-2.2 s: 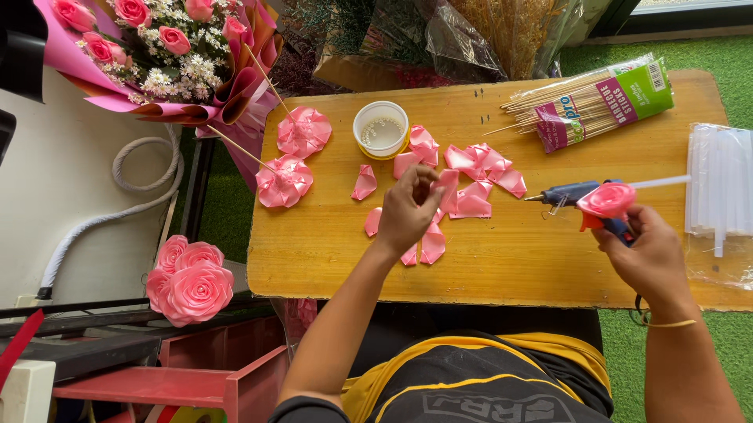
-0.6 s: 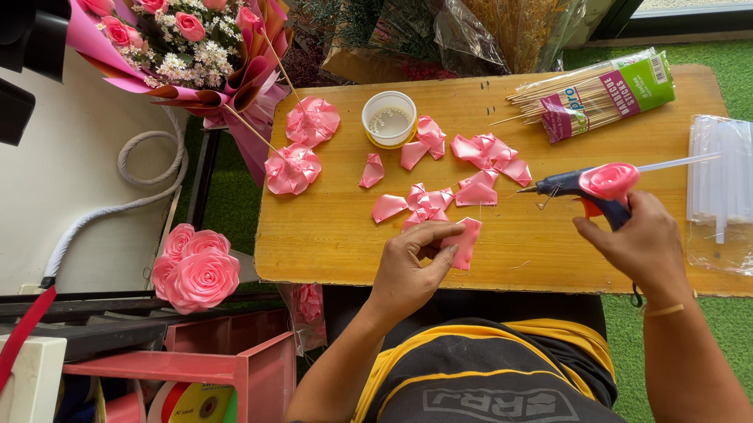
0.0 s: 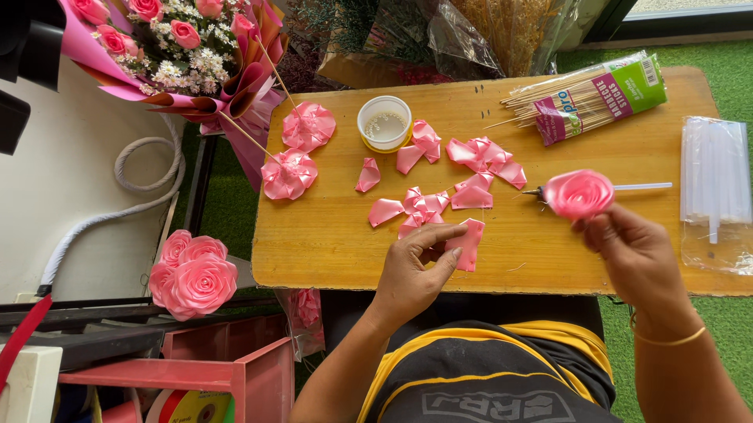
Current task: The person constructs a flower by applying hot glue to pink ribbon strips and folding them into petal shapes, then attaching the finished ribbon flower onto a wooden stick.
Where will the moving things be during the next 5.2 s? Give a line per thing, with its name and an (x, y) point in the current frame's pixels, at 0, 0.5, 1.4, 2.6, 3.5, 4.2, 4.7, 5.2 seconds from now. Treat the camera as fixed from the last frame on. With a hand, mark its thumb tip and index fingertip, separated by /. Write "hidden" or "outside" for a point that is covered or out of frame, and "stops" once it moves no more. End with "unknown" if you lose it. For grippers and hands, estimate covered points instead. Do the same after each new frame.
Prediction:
pink ribbon rose on a wooden stick: (579, 194) (554, 252) (538, 262) (530, 274) (520, 275) (527, 264) (511, 273) (502, 246)
pink ribbon petal: (465, 244) (499, 248) (497, 259) hidden hidden hidden hidden hidden
left hand: (458, 251)/(469, 229) (489, 263)/(500, 228) (494, 273)/(510, 234) (513, 302)/(501, 223) (521, 297)/(508, 240) (498, 298)/(483, 218) (507, 265)/(509, 233) (527, 295)/(497, 251)
right hand: (593, 222)/(577, 221) (548, 277)/(535, 236) (533, 282)/(519, 263) (516, 297)/(498, 273) (530, 292)/(515, 279) (528, 279)/(524, 271) (504, 288)/(500, 270) (500, 263)/(494, 253)

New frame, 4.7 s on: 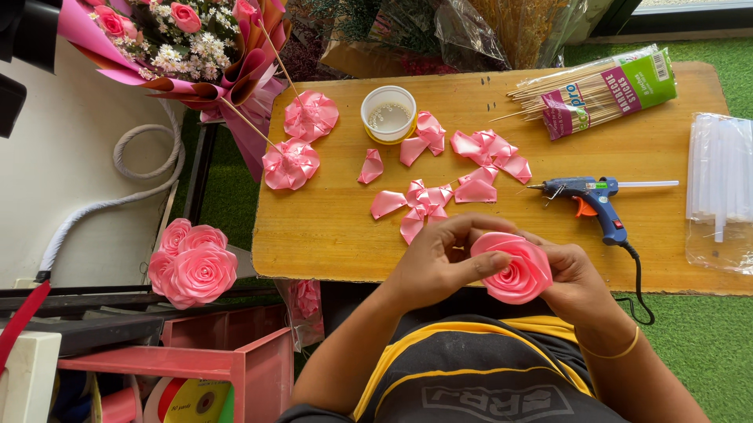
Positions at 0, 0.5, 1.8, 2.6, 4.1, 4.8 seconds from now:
blue hot glue gun: (588, 190) (588, 190) (588, 190) (581, 197) (595, 194) (604, 192)
pink ribbon rose on a wooden stick: (513, 268) (505, 241) (600, 209) (631, 207) (616, 186) (605, 242)
pink ribbon petal: (464, 143) (464, 143) (463, 143) (475, 195) (472, 240) (494, 235)
left hand: (510, 260)/(513, 228) (530, 291)/(501, 246) (469, 145)/(459, 147) (461, 207)/(463, 186) (467, 242)/(468, 219) (484, 245)/(485, 217)
right hand: (506, 283)/(502, 265) (502, 258)/(497, 248) (585, 228)/(617, 216) (563, 246)/(612, 263) (590, 217)/(616, 215) (596, 262)/(593, 245)

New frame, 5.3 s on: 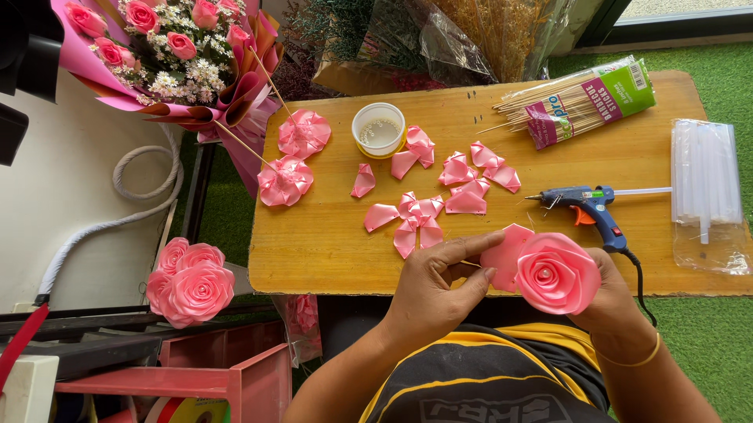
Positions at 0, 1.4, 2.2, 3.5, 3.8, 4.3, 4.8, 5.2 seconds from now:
pink ribbon rose on a wooden stick: (555, 274) (533, 278) (532, 282) (503, 249) (503, 249) (502, 254) (508, 280) (497, 293)
pink ribbon petal: (505, 256) (491, 268) hidden hidden hidden hidden hidden hidden
left hand: (493, 273)/(503, 234) (483, 285)/(512, 241) (507, 309)/(500, 224) (488, 260)/(477, 251) (487, 268)/(477, 237) (431, 280)/(459, 230) (483, 279)/(476, 225) (500, 272)/(499, 266)
right hand: (544, 292)/(537, 266) (521, 294)/(509, 280) (523, 299)/(480, 258) (500, 277)/(495, 271) (497, 278)/(494, 271) (497, 285)/(499, 277) (505, 298)/(509, 283) (487, 305)/(481, 284)

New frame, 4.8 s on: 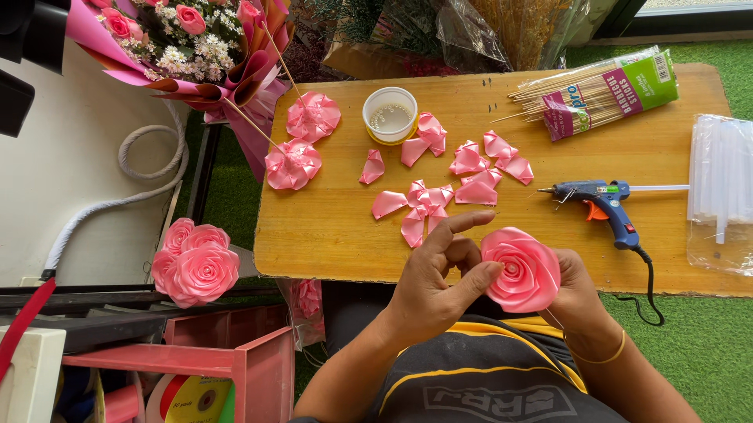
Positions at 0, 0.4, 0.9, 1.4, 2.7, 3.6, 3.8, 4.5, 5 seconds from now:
blue hot glue gun: (600, 194) (600, 194) (600, 194) (600, 194) (588, 191) (563, 226) (556, 231) (561, 212) (585, 195)
pink ribbon rose on a wooden stick: (519, 270) (507, 283) (511, 276) (549, 224) (610, 192) (619, 240) (613, 245) (621, 229) (621, 188)
pink ribbon petal: (413, 150) (413, 150) (413, 150) (413, 150) (413, 148) (461, 218) (459, 224) (462, 241) (453, 240)
left hand: (496, 267)/(491, 213) (513, 262)/(512, 255) (492, 265)/(493, 231) (426, 238)/(428, 257) (413, 150)/(403, 145) (455, 232)/(464, 207) (454, 238)/(465, 212) (456, 255)/(471, 229) (451, 251)/(460, 231)
right hand: (514, 289)/(518, 274) (495, 295)/(491, 274) (505, 296)/(502, 274) (550, 259)/(533, 254) (594, 222)/(618, 226) (560, 261)/(602, 270) (559, 268)/(599, 268) (565, 245)/(596, 257) (587, 231)/(611, 226)

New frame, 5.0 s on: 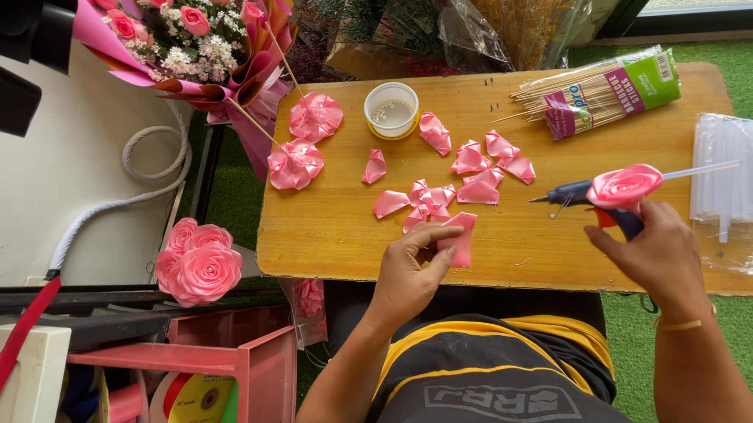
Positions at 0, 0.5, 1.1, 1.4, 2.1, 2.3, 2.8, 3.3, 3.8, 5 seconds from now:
blue hot glue gun: (588, 194) (599, 198) (604, 196) stops
pink ribbon rose on a wooden stick: (625, 187) (629, 182) (587, 250) (583, 264) (560, 274) (557, 275) (552, 278) (548, 282) (539, 290) (532, 278)
pink ribbon petal: (456, 239) (446, 233) (511, 241) (525, 249) (517, 261) (513, 262) hidden hidden hidden hidden
left hand: (454, 250)/(464, 230) (448, 244)/(447, 227) (508, 264)/(513, 222) (520, 276)/(530, 225) (523, 287)/(537, 237) (522, 289)/(538, 237) (518, 297)/(525, 222) (521, 312)/(520, 216) (521, 304)/(509, 215) (495, 299)/(495, 286)
right hand: (590, 230)/(615, 226) (624, 202)/(627, 207) (583, 263)/(577, 243) (562, 269)/(555, 249) (541, 271)/(530, 251) (537, 274)/(524, 253) (526, 278)/(511, 259) (522, 284)/(505, 264) (514, 296)/(494, 276) (525, 293)/(515, 275)

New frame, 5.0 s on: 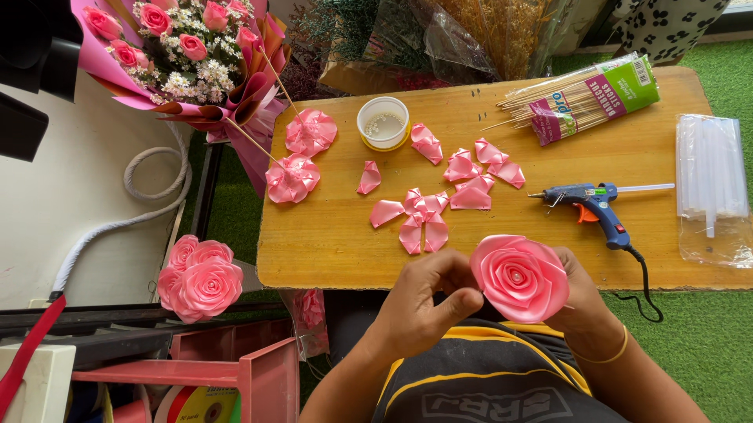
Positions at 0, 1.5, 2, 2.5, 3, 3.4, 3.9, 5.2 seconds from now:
pink ribbon rose on a wooden stick: (520, 277) (506, 219) (529, 212) (531, 217) (504, 213) (487, 205) (504, 197) (514, 243)
left hand: (481, 297)/(484, 286) (508, 258)/(503, 241) (378, 279)/(372, 276) (324, 277)/(342, 281) (513, 253)/(513, 244) (431, 253)/(437, 265) (436, 260)/(436, 261) (508, 308)/(513, 301)
right hand: (517, 293)/(507, 276) (514, 272)/(504, 268) (546, 269)/(531, 261) (547, 272)/(531, 267) (520, 266)/(506, 260) (500, 253)/(487, 251) (508, 247)/(498, 241) (511, 302)/(521, 290)

